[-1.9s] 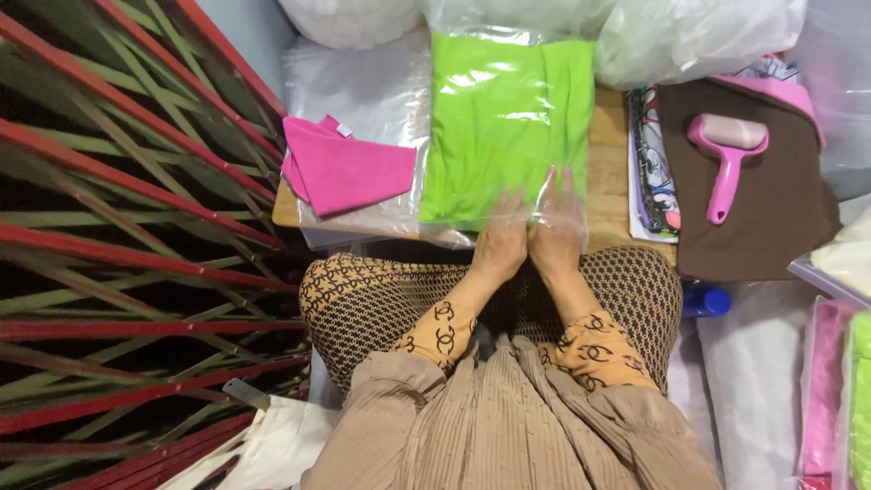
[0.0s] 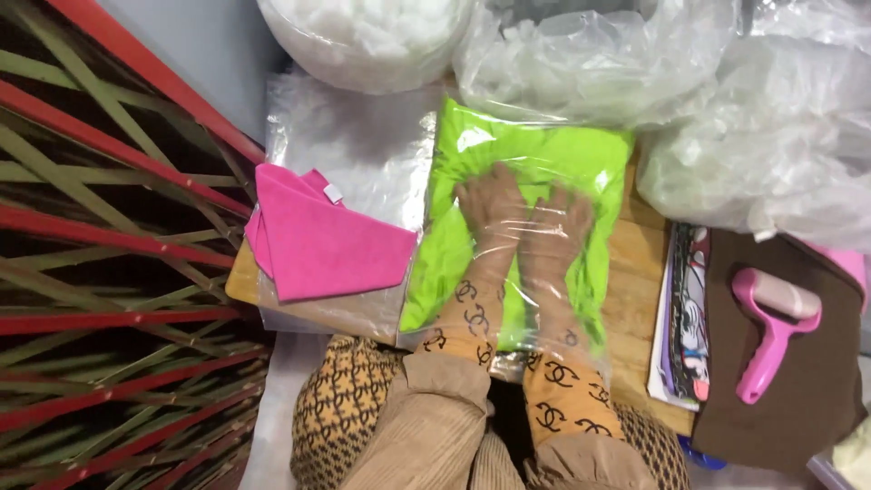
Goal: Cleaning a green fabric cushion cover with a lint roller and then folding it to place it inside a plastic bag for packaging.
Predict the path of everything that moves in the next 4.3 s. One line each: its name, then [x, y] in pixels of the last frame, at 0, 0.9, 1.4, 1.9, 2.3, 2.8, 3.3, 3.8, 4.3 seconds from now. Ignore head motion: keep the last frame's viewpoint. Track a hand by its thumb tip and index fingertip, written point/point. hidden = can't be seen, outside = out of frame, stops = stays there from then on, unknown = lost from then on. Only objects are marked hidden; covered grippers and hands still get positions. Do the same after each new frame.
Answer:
clear zip bag with green cushion cover: [520, 231] [522, 201] [526, 213] [519, 224] [516, 224] [533, 235] [534, 262] [632, 227] [635, 323]
left hand: [517, 178]/[503, 180] [514, 114]/[497, 98] [523, 150]/[498, 118] [472, 230]/[448, 201] [476, 274]/[453, 241] [490, 320]/[452, 279] [439, 329]/[437, 291] [461, 210]/[467, 226] [454, 198]/[475, 192]
right hand: [534, 201]/[558, 180] [562, 149]/[593, 129] [532, 191]/[569, 166] [529, 239]/[567, 212] [520, 280]/[561, 257] [518, 337]/[556, 307] [573, 378]/[601, 334] [811, 239]/[813, 218] outside

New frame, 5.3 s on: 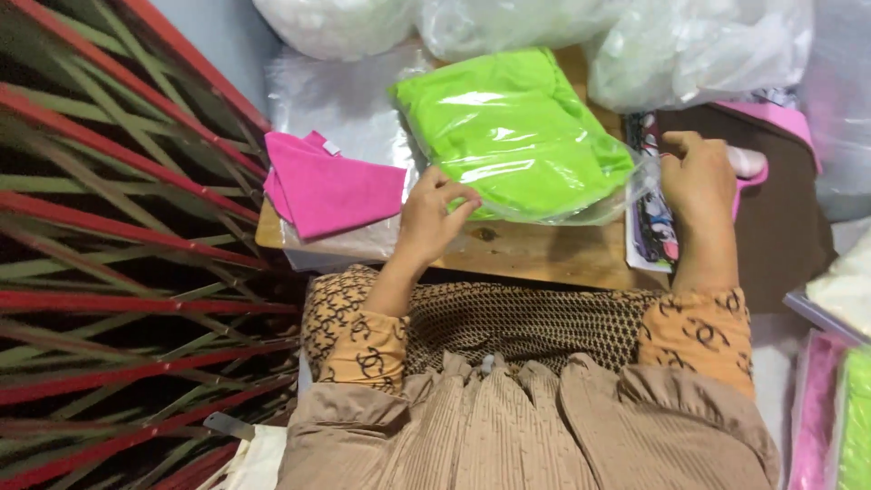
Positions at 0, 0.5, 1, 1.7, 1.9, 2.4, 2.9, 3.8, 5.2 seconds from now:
clear zip bag with green cushion cover: [517, 136] [519, 136] [529, 138] [531, 138] [530, 137] [527, 135] [524, 134] [518, 134] [499, 143]
left hand: [475, 200]/[474, 202] [505, 203]/[504, 192] [505, 200]/[505, 196] [508, 202]/[505, 200] [508, 201]/[504, 198] [510, 204]/[503, 202] [508, 202]/[498, 199] [505, 202]/[496, 202] [473, 205]/[468, 201]
right hand: [664, 159]/[662, 143] [531, 209]/[527, 196] [528, 207]/[531, 197] [523, 209]/[527, 196] [524, 206]/[528, 188] [521, 208]/[524, 186] [523, 205]/[525, 182] [516, 206]/[518, 180] [501, 214]/[496, 187]

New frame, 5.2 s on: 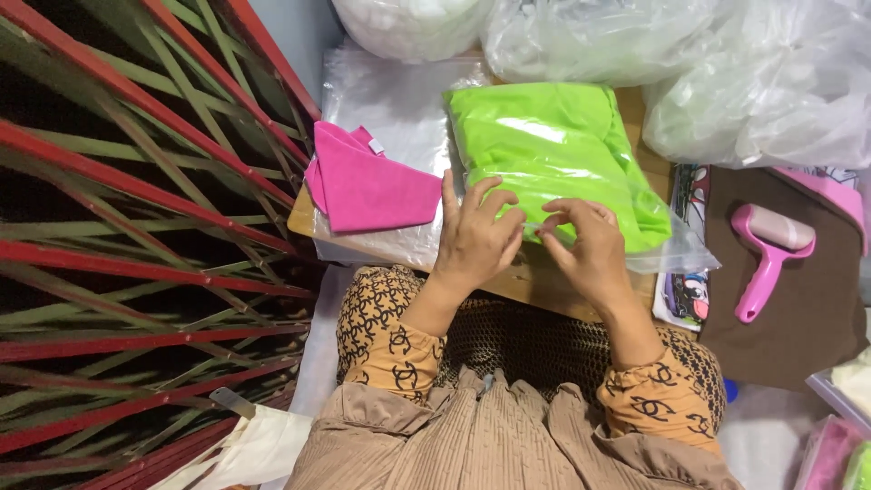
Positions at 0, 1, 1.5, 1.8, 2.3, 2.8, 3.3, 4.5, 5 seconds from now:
clear zip bag with green cushion cover: [555, 166] [557, 162] [557, 166] [555, 166] [558, 162] [549, 158] [528, 149] [505, 146] [506, 147]
left hand: [519, 222]/[516, 218] [519, 219]/[516, 224] [516, 219]/[515, 223] [514, 220]/[512, 223] [515, 217]/[512, 223] [499, 200]/[493, 202] [488, 181]/[488, 182] [555, 201]/[553, 198] [568, 224]/[564, 195]
right hand: [544, 235]/[545, 209] [539, 230]/[535, 203] [549, 232]/[546, 199] [545, 231]/[543, 201] [537, 231]/[535, 201] [543, 221]/[546, 193] [580, 221]/[571, 187] [592, 217]/[599, 210] [598, 210]/[602, 210]

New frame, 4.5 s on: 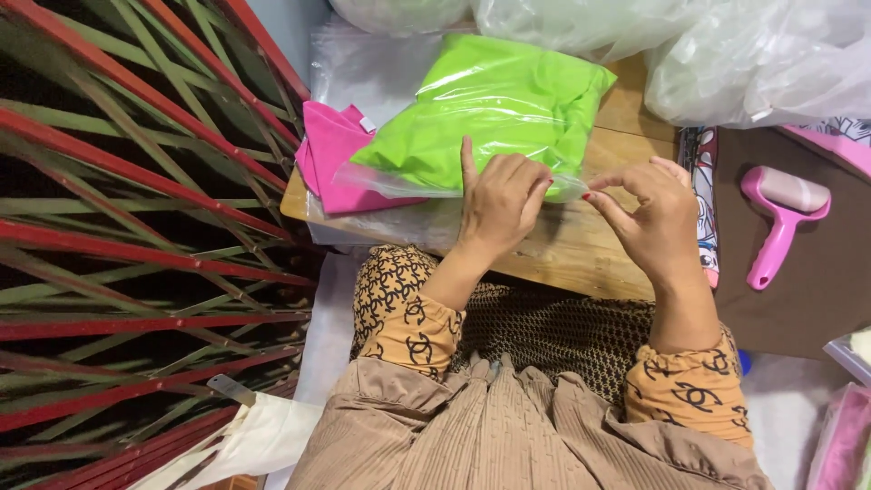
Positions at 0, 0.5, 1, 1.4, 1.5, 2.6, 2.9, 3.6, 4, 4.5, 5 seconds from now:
left hand: [547, 178]/[546, 175] [562, 202]/[557, 172] [564, 197]/[559, 194] [565, 197]/[559, 194] [565, 198]/[560, 194] [560, 196]/[557, 188] [560, 195]/[555, 193] [562, 197]/[557, 196] unknown

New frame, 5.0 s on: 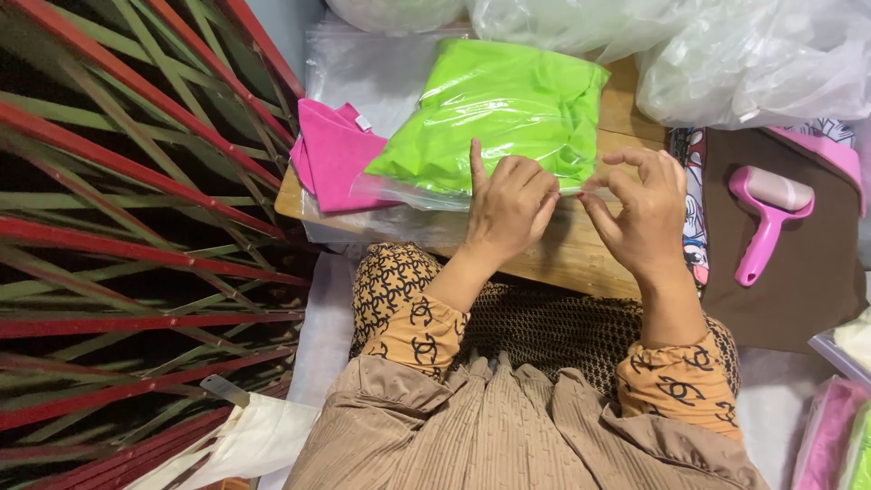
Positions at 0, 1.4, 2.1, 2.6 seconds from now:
clear zip bag with green cushion cover: [495, 125] [502, 128] [508, 131] [514, 132]

